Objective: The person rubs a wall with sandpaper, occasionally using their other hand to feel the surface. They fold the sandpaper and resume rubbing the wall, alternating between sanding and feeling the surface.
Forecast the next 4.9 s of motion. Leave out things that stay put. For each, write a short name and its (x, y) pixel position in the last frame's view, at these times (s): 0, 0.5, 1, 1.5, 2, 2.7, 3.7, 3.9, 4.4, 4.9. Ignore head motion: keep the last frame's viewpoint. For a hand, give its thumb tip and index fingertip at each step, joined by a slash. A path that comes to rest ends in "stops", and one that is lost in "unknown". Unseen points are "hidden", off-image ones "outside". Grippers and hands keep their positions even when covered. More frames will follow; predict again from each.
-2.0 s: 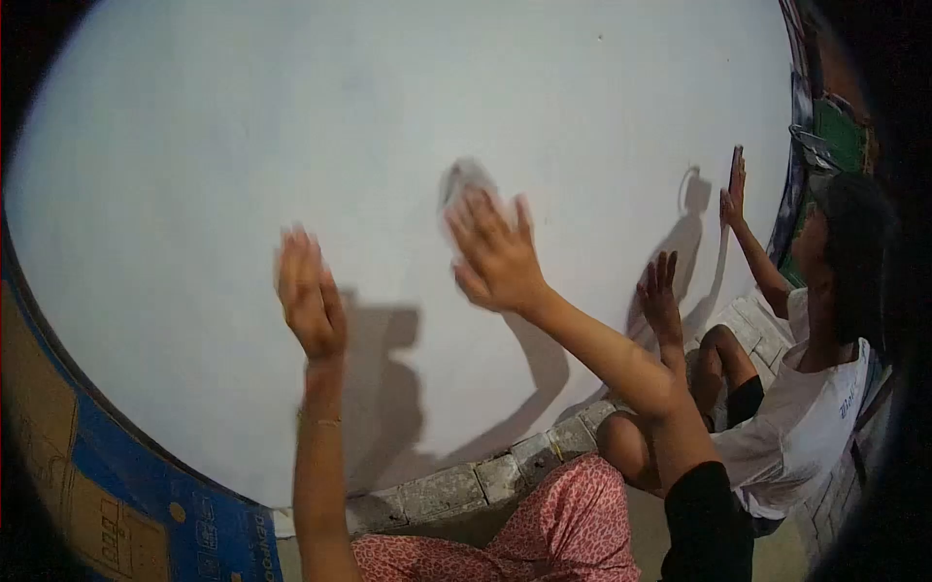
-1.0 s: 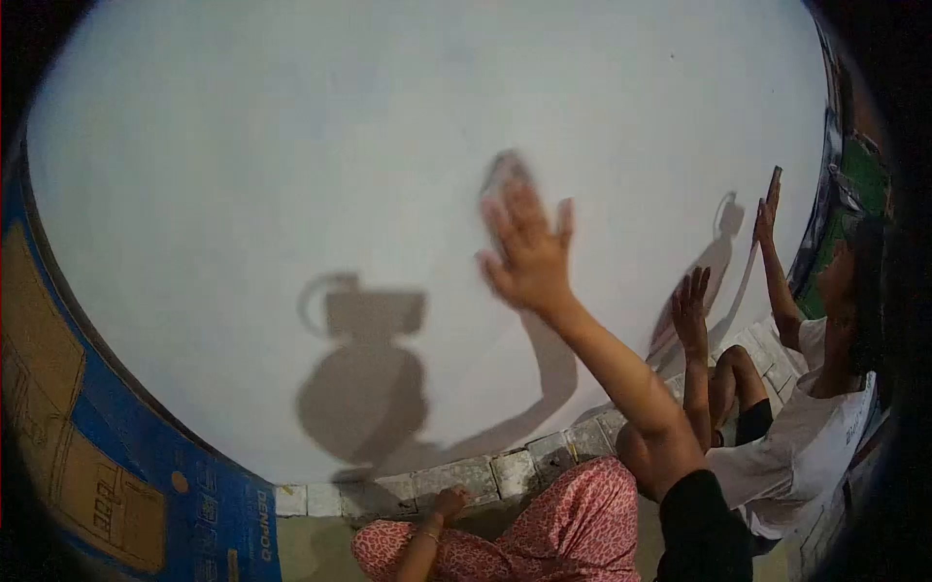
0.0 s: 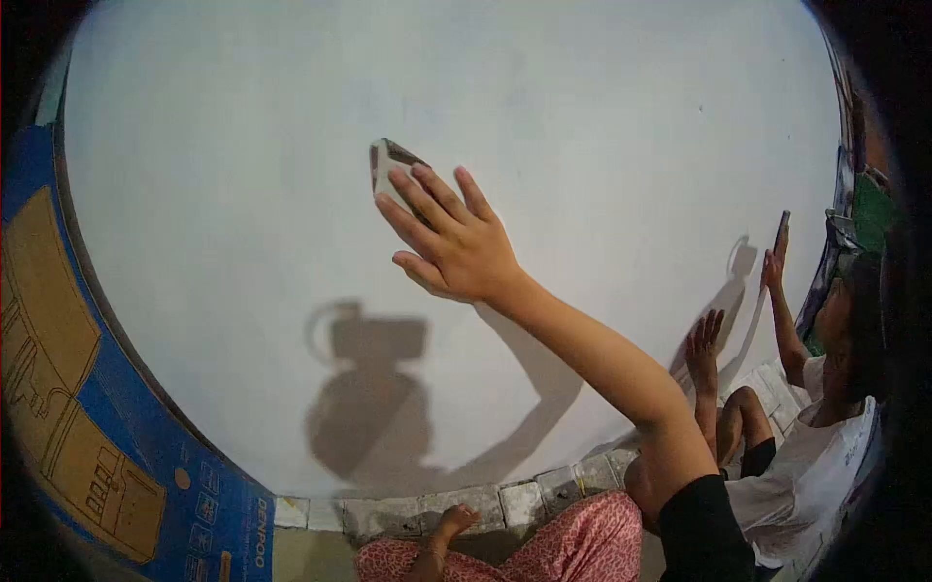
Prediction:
folded gray sandpaper: (395, 167) (541, 25) (625, 125) (570, 256) (599, 106) (537, 206) (535, 277) (630, 206) (565, 186) (580, 122)
left hand: (482, 512)/(470, 513) (477, 502)/(466, 505) (471, 508)/(466, 509) (472, 508)/(466, 509) (481, 186)/(467, 130) (478, 187)/(472, 134) (479, 189)/(475, 138) (477, 189)/(473, 137) (474, 198)/(463, 146) (416, 415)/(381, 396)
right hand: (404, 247)/(389, 192) (508, 80)/(525, 36) (584, 184)/(599, 136) (564, 313)/(562, 272) (558, 179)/(578, 123) (532, 280)/(527, 230) (543, 331)/(529, 296) (593, 261)/(612, 218) (553, 256)/(553, 208) (550, 186)/(565, 134)

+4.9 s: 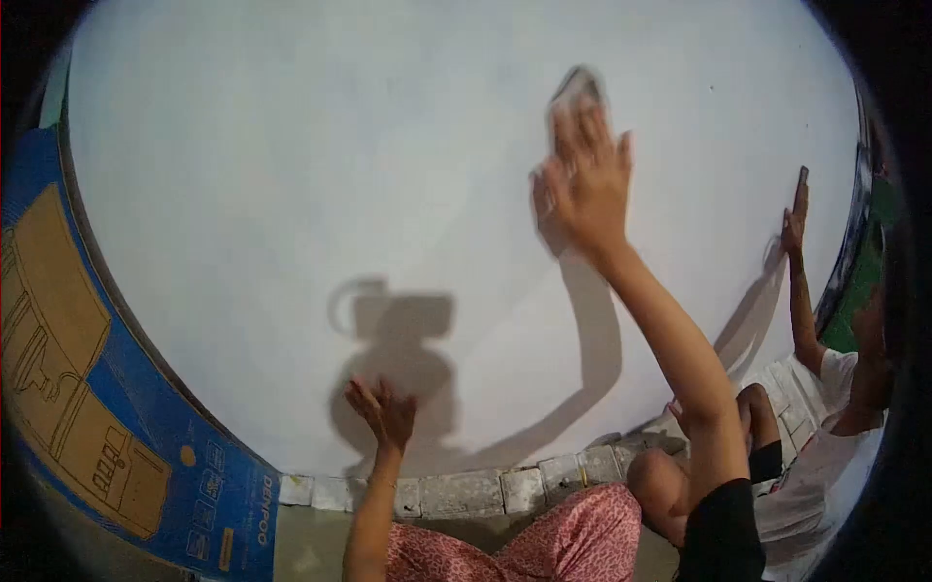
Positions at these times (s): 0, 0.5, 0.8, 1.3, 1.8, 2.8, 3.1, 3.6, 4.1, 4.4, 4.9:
folded gray sandpaper: (578, 95) (438, 279) (473, 206) (478, 237) (549, 152) (530, 256) (474, 300) (546, 209) (473, 142) (375, 247) (479, 126)
right hand: (547, 162)/(562, 108) (478, 318)/(444, 285) (487, 282)/(465, 240) (508, 288)/(482, 256) (535, 221)/(534, 175) (524, 309)/(514, 273) (486, 353)/(470, 317) (529, 273)/(526, 228) (459, 222)/(455, 165) (413, 305)/(378, 278) (483, 207)/(468, 156)

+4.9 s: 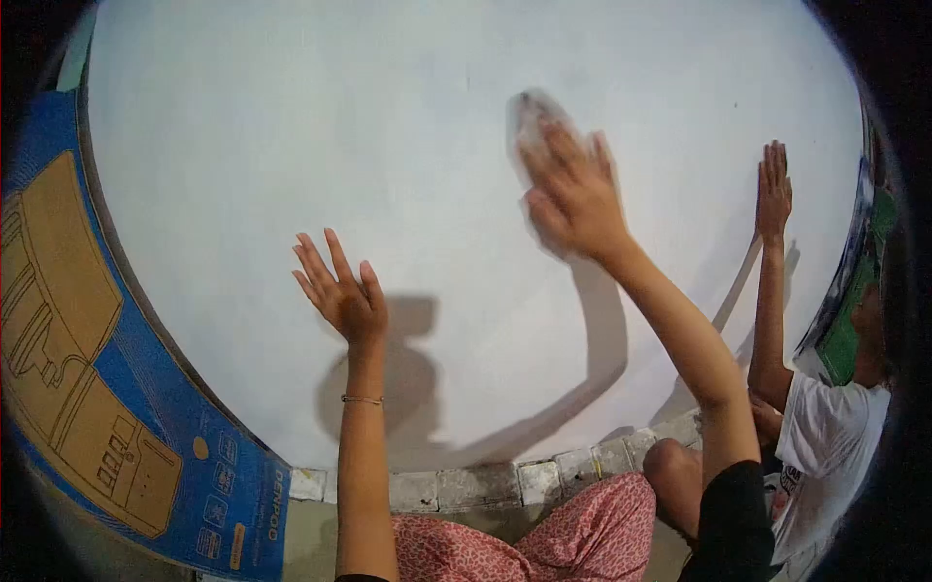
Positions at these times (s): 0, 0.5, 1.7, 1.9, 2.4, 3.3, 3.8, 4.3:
folded gray sandpaper: (537, 118) (638, 109) (635, 155) (527, 259) (603, 216) (645, 148) (509, 230) (464, 93)
left hand: (362, 259)/(327, 228) (376, 231)/(328, 211) (428, 234)/(380, 199) (436, 232)/(390, 194) unknown
right hand: (536, 193)/(527, 144) (612, 159)/(621, 114) (609, 209)/(618, 166) (550, 313)/(526, 281) (581, 273)/(587, 230) (622, 191)/(635, 153) (550, 271)/(521, 240) (489, 171)/(467, 124)

